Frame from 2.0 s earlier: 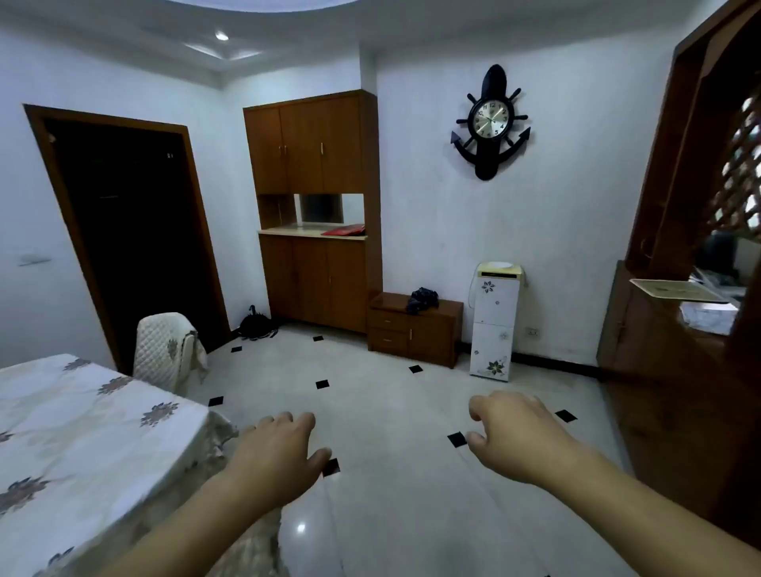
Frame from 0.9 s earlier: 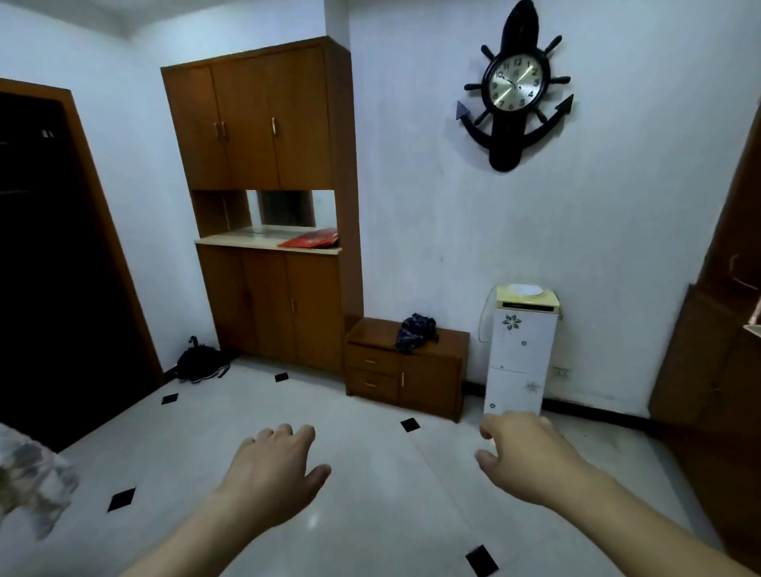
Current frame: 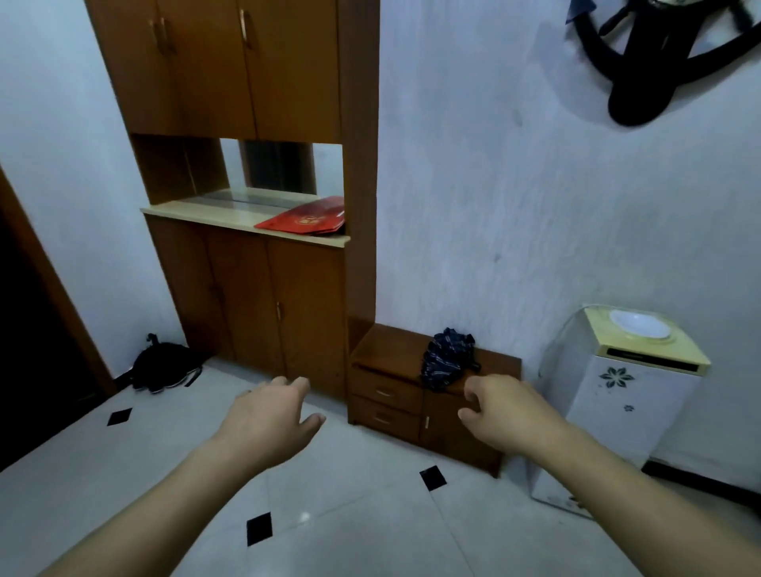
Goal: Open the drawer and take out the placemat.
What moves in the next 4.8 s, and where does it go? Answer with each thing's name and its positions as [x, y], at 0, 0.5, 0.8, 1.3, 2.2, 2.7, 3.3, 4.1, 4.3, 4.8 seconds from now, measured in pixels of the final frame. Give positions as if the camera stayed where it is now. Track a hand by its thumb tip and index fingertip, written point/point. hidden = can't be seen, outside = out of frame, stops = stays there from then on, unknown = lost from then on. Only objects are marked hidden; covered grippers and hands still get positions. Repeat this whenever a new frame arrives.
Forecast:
wooden drawer with metal handle: [385, 391] [385, 391] [385, 391] [385, 391] [383, 388] [369, 387] [383, 349] stops
white floral placemat with 'Beautiful' script: hidden hidden hidden hidden [385, 389] [385, 389] [378, 404] [367, 397] [369, 402] [375, 383]
left hand: [328, 408]/[308, 387] [362, 325]/[353, 317] [375, 314]/[367, 310] [381, 359]/[378, 356] [370, 409]/[374, 403] [361, 422]/[363, 423] [356, 405]/[344, 401] [344, 383]/[345, 385] [342, 394]/[342, 397] [348, 375]/[343, 383]
right hand: [457, 405]/[467, 400] [420, 330]/[426, 331] [420, 322]/[425, 324] [397, 361]/[398, 363] [384, 414]/[384, 411] [364, 423]/[366, 428] [385, 410]/[395, 412] [387, 407]/[393, 421] [390, 409]/[393, 417] [397, 384]/[397, 390]

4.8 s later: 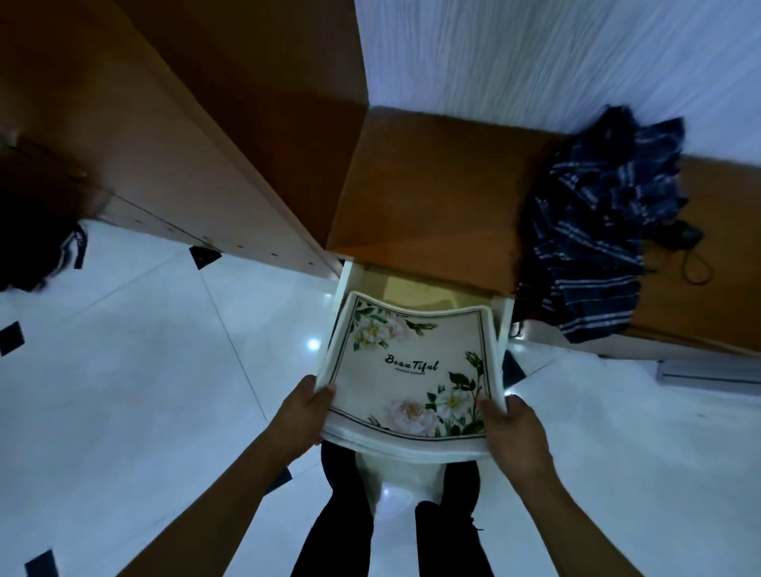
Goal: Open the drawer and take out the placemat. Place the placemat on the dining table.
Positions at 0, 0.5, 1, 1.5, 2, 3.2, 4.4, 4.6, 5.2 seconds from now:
white floral placemat with 'Beautiful' script: [411, 370] [261, 464] hidden hidden hidden hidden hidden hidden hidden
left hand: [333, 383]/[326, 401] outside unknown
right hand: [482, 395]/[486, 419] outside unknown

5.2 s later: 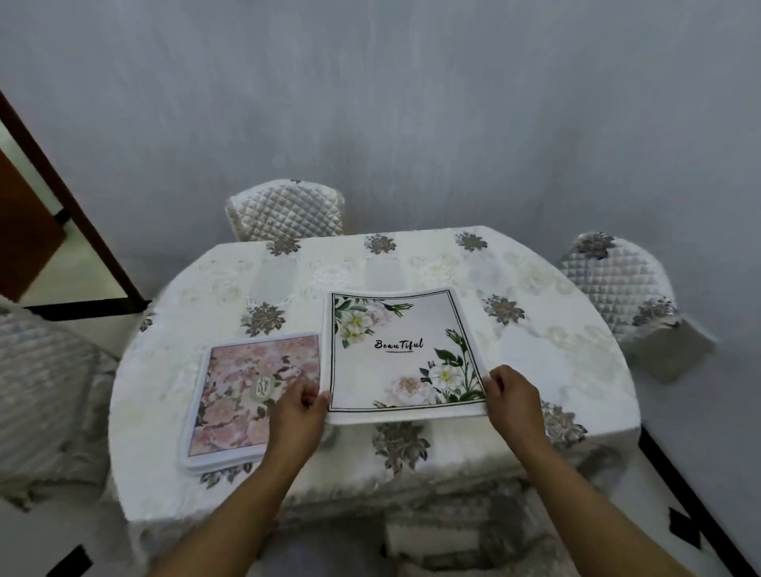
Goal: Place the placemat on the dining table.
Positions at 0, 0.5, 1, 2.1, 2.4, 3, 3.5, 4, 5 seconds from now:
white floral placemat with 'Beautiful' script: [401, 351] [492, 345] [490, 363] [475, 377] [466, 384] [468, 380] [478, 376] [494, 393] [494, 393]
pink floral placemat: [256, 393] [256, 393] [256, 393] [256, 393] [256, 393] [256, 393] [256, 393] [256, 393] [274, 397]
left hand: [327, 391]/[322, 401] [416, 390]/[410, 400] [430, 401]/[429, 408] [452, 418]/[431, 398] [445, 355]/[433, 336] [430, 363]/[406, 349] [446, 415]/[424, 400] [287, 533]/[274, 518] [197, 437]/[190, 433]
right hand: [489, 378]/[495, 393] [579, 374]/[585, 388] [551, 384]/[556, 395] [507, 404]/[502, 382] [450, 353]/[442, 331] [489, 363]/[490, 346] [510, 403]/[507, 391] [395, 461]/[403, 452] [300, 404]/[312, 399]

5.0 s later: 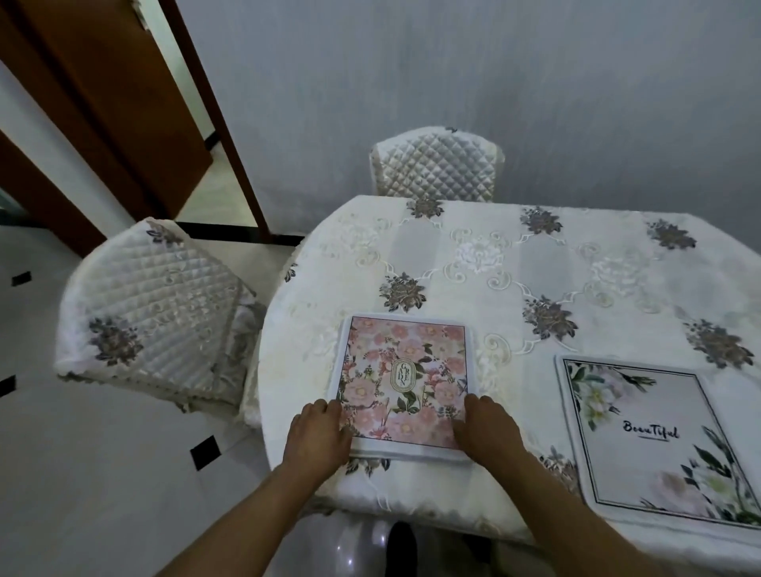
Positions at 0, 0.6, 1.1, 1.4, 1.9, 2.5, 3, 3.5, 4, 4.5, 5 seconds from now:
pink floral placemat: [403, 379] [403, 380] [442, 383] [589, 468] outside hidden outside outside outside outside outside
left hand: [347, 425]/[338, 416] [333, 404]/[327, 407] [344, 386]/[340, 392] [458, 447]/[444, 462] outside outside outside outside outside outside outside
right hand: [455, 417]/[466, 413] [463, 411]/[471, 417] [530, 445]/[535, 471] outside unknown

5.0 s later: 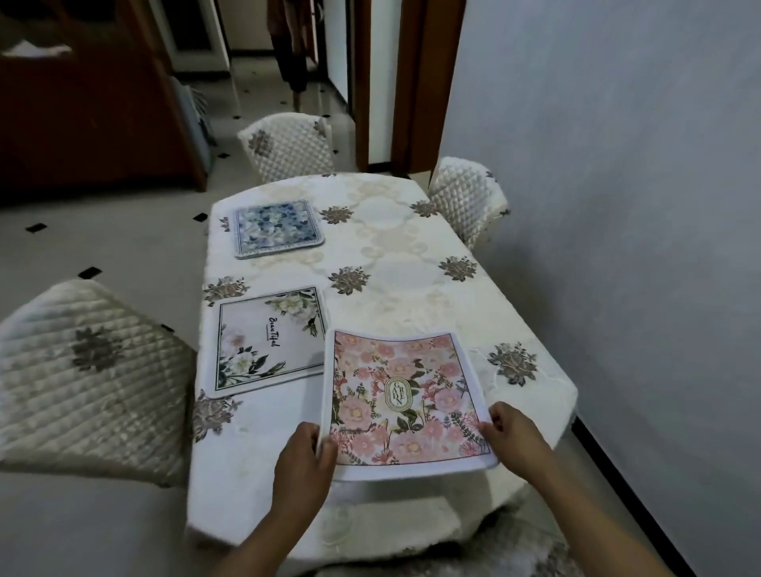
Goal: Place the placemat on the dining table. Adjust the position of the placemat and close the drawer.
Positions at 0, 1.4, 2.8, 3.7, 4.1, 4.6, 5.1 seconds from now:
pink floral placemat: [401, 397] [417, 422] [380, 371] stops
left hand: [327, 436]/[321, 445] [405, 452]/[384, 426] [367, 483]/[350, 479] outside outside outside outside
right hand: [480, 424]/[497, 434] [441, 431]/[436, 406] [438, 472]/[447, 461] outside outside outside outside

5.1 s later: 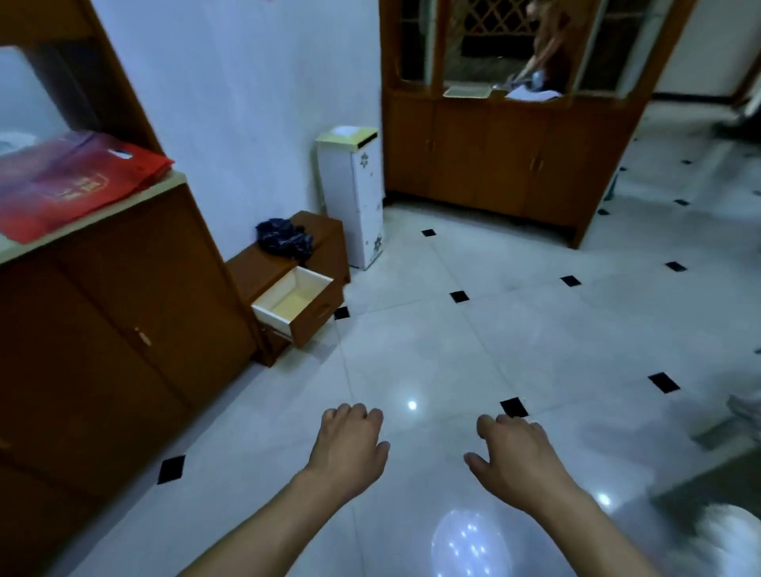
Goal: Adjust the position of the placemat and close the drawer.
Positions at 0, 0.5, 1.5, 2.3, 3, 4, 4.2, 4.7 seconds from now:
left hand: [388, 435]/[378, 426] [546, 323]/[537, 316] outside outside outside outside outside outside
right hand: [464, 446]/[480, 430] [607, 352]/[626, 354] outside outside outside outside outside outside

